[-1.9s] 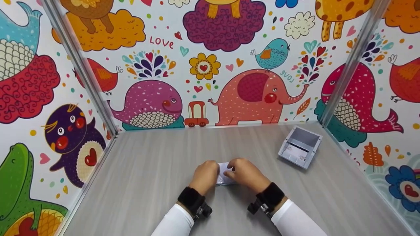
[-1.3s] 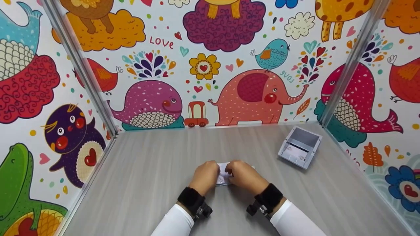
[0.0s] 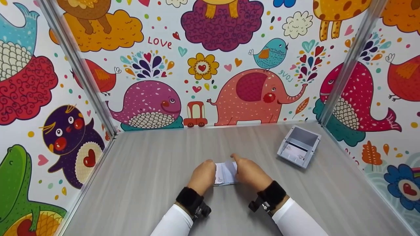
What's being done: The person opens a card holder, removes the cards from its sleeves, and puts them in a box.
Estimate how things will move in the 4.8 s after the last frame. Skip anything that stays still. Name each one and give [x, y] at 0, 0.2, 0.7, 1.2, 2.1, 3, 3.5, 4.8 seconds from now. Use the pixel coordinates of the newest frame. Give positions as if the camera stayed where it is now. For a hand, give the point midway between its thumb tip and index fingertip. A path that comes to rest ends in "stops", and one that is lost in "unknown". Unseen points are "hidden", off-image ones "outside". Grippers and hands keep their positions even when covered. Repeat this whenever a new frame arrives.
pale pink card with black stripe: [219, 174] [219, 174] [219, 174] [219, 174] [222, 173] [224, 172] [224, 171] [234, 162]
right hand: [235, 169] [237, 170] [238, 173] [227, 178] [228, 176] [229, 174] [228, 174] [239, 167]

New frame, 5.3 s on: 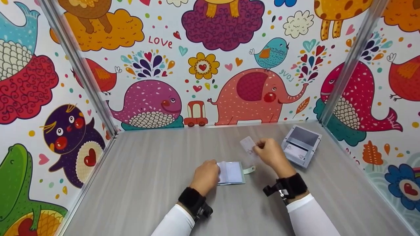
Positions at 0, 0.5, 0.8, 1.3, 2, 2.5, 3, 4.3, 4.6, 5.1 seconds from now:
pale pink card with black stripe: [249, 147] [279, 138] [293, 138] [297, 142] [293, 145] [291, 147] [290, 147] [296, 150] stops
right hand: [254, 151] [282, 143] [297, 145] [302, 148] [295, 153] [293, 157] [290, 158] [244, 162] [237, 169] [234, 174]

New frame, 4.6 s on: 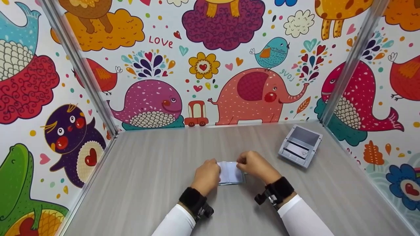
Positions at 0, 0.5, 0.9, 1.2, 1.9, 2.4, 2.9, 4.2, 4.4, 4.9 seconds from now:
right hand: [237, 169] [235, 173] [236, 174] [237, 173] [237, 173] [228, 176] [227, 178] [238, 172] [239, 168] [237, 174]

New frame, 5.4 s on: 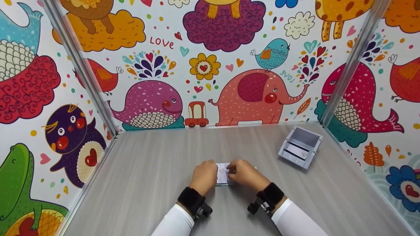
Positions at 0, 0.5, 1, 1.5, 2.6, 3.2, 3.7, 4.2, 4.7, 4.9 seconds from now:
pale pink card with black stripe: [222, 173] [222, 173] [224, 172] [224, 172] [231, 168] [250, 151] [273, 140] [295, 139] [296, 143] [294, 144]
right hand: [229, 176] [229, 174] [229, 174] [228, 175] [234, 172] [255, 155] [277, 144] [299, 143] [301, 152] [298, 156]

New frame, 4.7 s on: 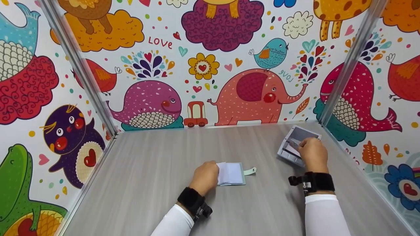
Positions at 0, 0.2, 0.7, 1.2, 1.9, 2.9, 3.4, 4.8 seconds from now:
right hand: [300, 152] [297, 155] [298, 155] [296, 158] [294, 157] [244, 163] [235, 174] [228, 179]

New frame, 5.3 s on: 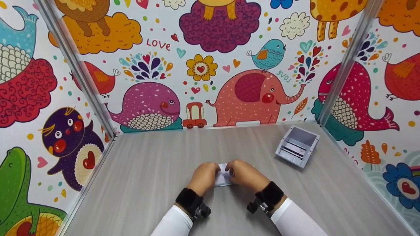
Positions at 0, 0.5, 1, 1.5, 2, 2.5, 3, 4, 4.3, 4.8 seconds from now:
pale pink printed card: hidden [220, 174] [220, 174] [220, 174] [219, 174] [220, 173] [221, 173] [222, 171] [223, 170] [233, 164]
right hand: [231, 178] [235, 166] [238, 170] [225, 172] [226, 174] [227, 174] [226, 173] [225, 175] [225, 174] [236, 167]

